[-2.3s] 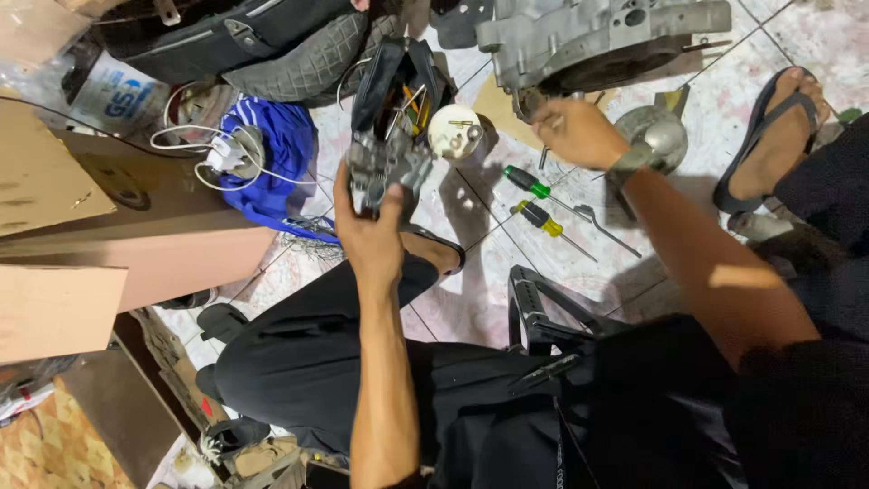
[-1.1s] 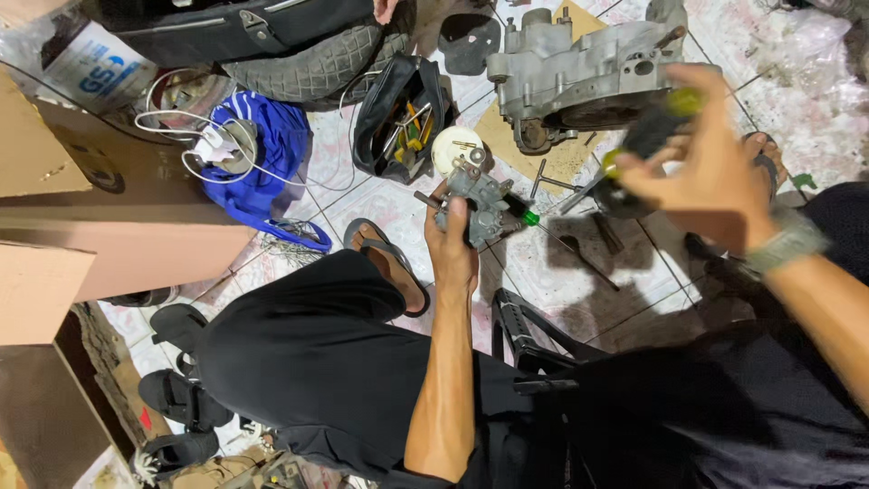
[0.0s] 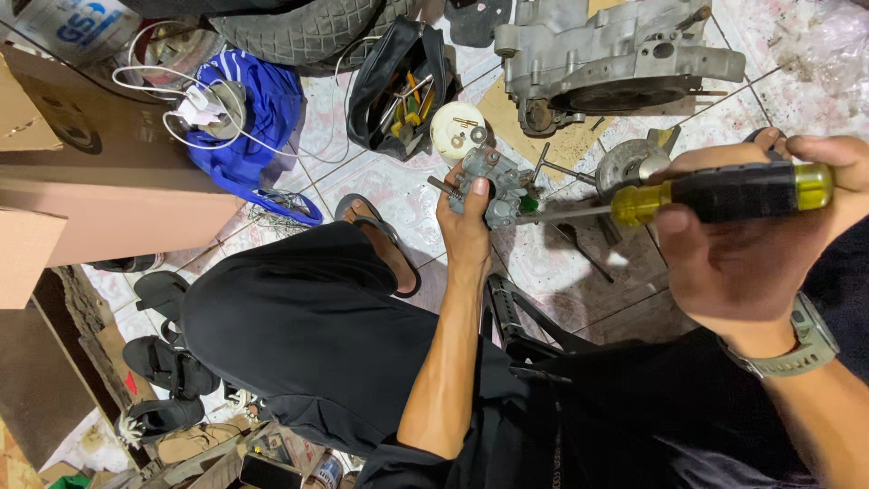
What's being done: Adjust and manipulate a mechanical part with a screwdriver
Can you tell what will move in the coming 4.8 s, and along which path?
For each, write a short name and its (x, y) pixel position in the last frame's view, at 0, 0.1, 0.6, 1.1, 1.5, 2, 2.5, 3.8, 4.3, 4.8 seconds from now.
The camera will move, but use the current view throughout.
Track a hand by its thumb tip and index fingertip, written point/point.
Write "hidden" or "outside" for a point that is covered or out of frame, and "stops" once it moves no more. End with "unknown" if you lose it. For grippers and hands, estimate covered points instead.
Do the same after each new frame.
gray metal carburetor: (490, 186) (490, 185) (493, 183) (492, 182) (493, 184) (494, 188) (511, 195) stops
yellow and black screwdriver: (679, 198) (679, 196) (666, 200) (668, 201) (661, 201) (645, 228) (686, 246) (638, 238) (645, 232) (688, 211)
left hand: (483, 182)/(474, 160) (481, 180)/(471, 160) (482, 179)/(473, 163) (483, 178)/(473, 162) (485, 180)/(472, 163) (483, 185)/(474, 169) (493, 194)/(492, 186) (493, 191)/(466, 205) (497, 190)/(491, 182) (500, 193)/(496, 175)
right hand: (671, 193)/(755, 150) (680, 202)/(789, 161) (660, 204)/(773, 175) (655, 196)/(775, 169) (646, 198)/(765, 177) (663, 209)/(708, 202) (661, 230)/(710, 230) (681, 265)/(729, 208) (679, 267)/(727, 184) (732, 238)/(794, 190)

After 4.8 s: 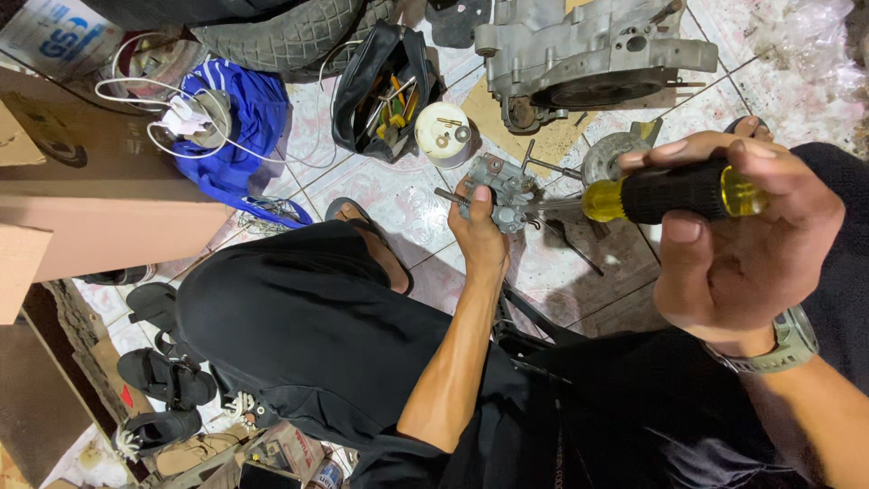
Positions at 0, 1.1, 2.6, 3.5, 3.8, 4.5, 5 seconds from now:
yellow and black screwdriver: (645, 196) (639, 189) (616, 213) (636, 190) stops
left hand: (483, 190)/(479, 172) (479, 191)/(475, 175) (488, 199)/(481, 193) (487, 196)/(480, 193) (488, 195)/(482, 194) (487, 196)/(483, 191) (489, 194)/(484, 187)
right hand: (690, 220)/(742, 171) (686, 204)/(738, 147) (639, 233)/(676, 196) (695, 211)/(723, 143) (708, 218)/(721, 138) (707, 212)/(730, 130) (696, 212)/(726, 135)

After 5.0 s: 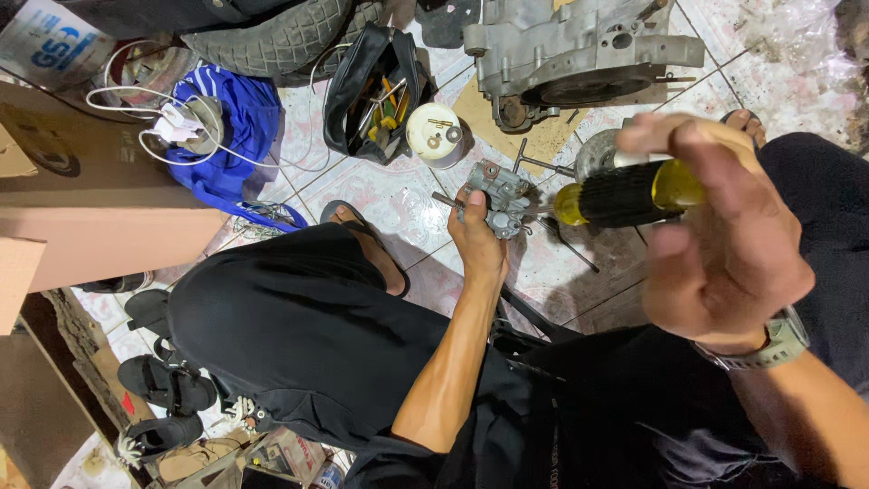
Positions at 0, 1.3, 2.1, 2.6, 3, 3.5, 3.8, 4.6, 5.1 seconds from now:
yellow and black screwdriver: (610, 198) (600, 200) (602, 202) (604, 194) (632, 195) (594, 208) (594, 206) (588, 214) (618, 191)
right hand: (669, 213)/(691, 138) (665, 206)/(691, 144) (635, 256)/(677, 147) (615, 235)/(676, 152) (702, 221)/(755, 156) (645, 224)/(676, 171) (637, 220)/(670, 169) (594, 227)/(639, 184) (643, 206)/(715, 147)

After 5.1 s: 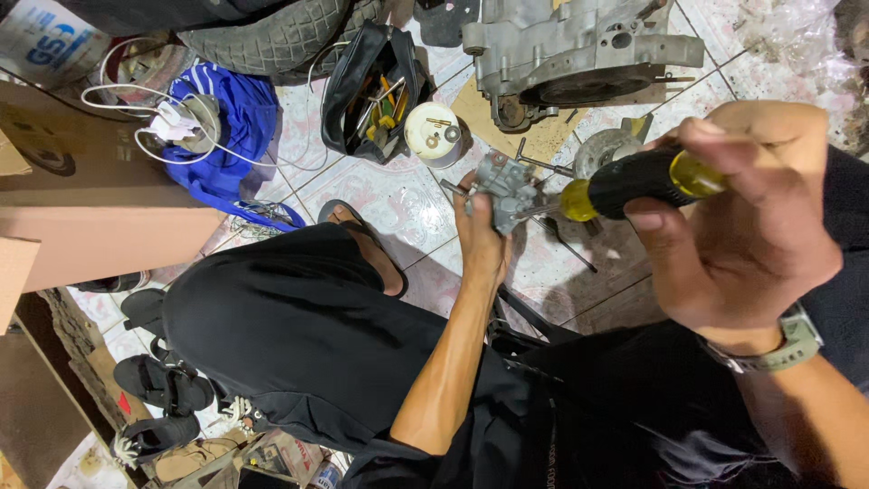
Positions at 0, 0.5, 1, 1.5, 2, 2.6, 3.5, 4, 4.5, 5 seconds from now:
gray metal carburetor: (502, 190) (510, 193) (512, 185) (508, 186) (524, 191) (534, 193) (535, 193) (538, 194) stops
yellow and black screwdriver: (618, 190) (629, 184) (639, 176) (660, 172) (682, 158) (702, 157) (707, 156) (715, 162) (721, 161) (727, 166)
left hand: (480, 200)/(480, 177) (519, 199)/(490, 178) (509, 208)/(491, 179) (543, 210)/(474, 176) (542, 215)/(522, 175) (551, 218)/(538, 183) (557, 220)/(544, 194) (558, 223)/(546, 196) stops
right hand: (643, 205)/(716, 146) (647, 192)/(718, 121) (651, 181)/(725, 115) (703, 174)/(775, 88) (725, 147)/(817, 69) (729, 139)/(868, 78) (819, 160)/outside (821, 171)/(855, 57) (822, 178)/(857, 54) (809, 196)/(859, 69)

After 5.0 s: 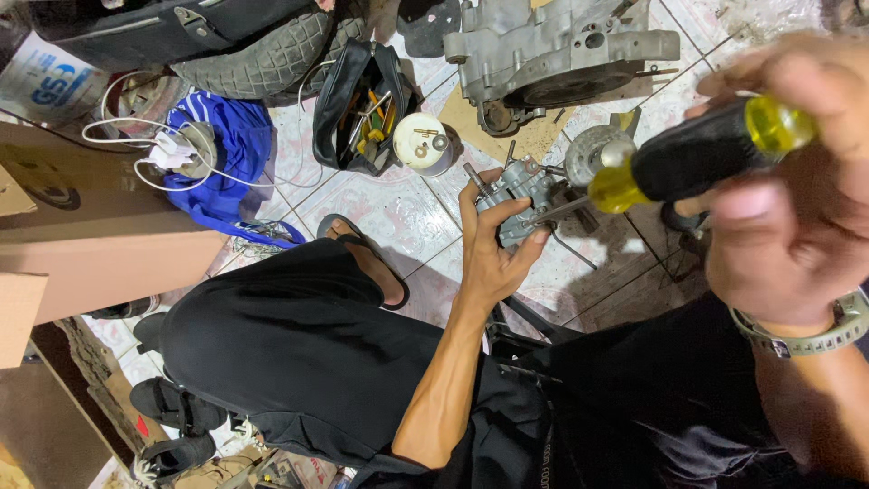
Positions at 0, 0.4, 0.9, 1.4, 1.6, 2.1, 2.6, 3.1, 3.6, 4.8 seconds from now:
yellow and black screwdriver: (668, 167) (672, 161) (670, 162) (670, 162) (668, 163) (669, 161) (670, 153) (673, 154) (636, 149) (560, 181)
left hand: (541, 230)/(526, 203) (541, 228)/(527, 202) (541, 226)/(527, 203) (540, 227)/(527, 203) (541, 227)/(525, 201) (543, 228)/(529, 203) (543, 227)/(527, 203) (540, 226)/(524, 201) (533, 231)/(516, 201) (522, 234)/(505, 204)
right hand: (745, 191)/(777, 67) (793, 170)/(811, 47) (792, 165)/(813, 40) (784, 172)/(814, 37) (792, 172)/(840, 15) (775, 182)/(825, 41) (748, 164)/(807, 53) (739, 151)/(798, 54) (574, 208)/(566, 183) (535, 216)/(540, 204)

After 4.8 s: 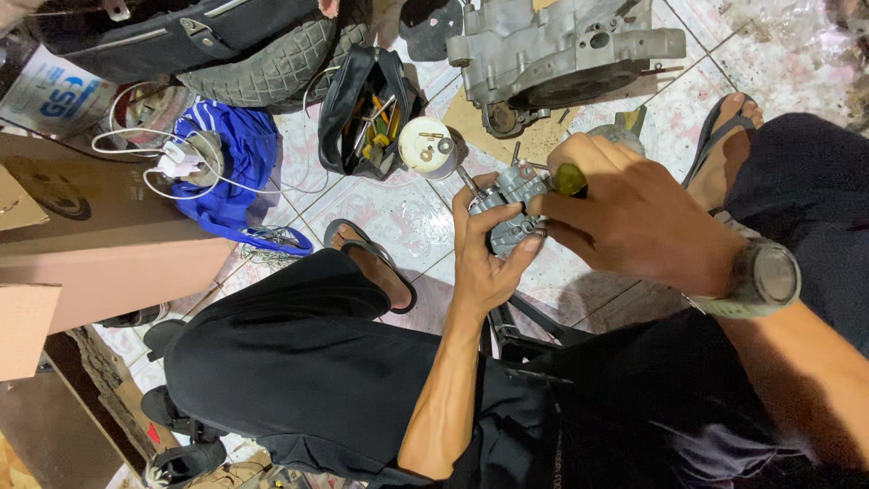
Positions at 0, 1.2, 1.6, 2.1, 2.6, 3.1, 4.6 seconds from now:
right hand: (544, 218)/(549, 205) (548, 217)/(551, 210) (551, 215)/(565, 217) (553, 219)/(560, 213) (551, 216)/(542, 208) (548, 224)/(549, 204) (547, 225)/(562, 211)

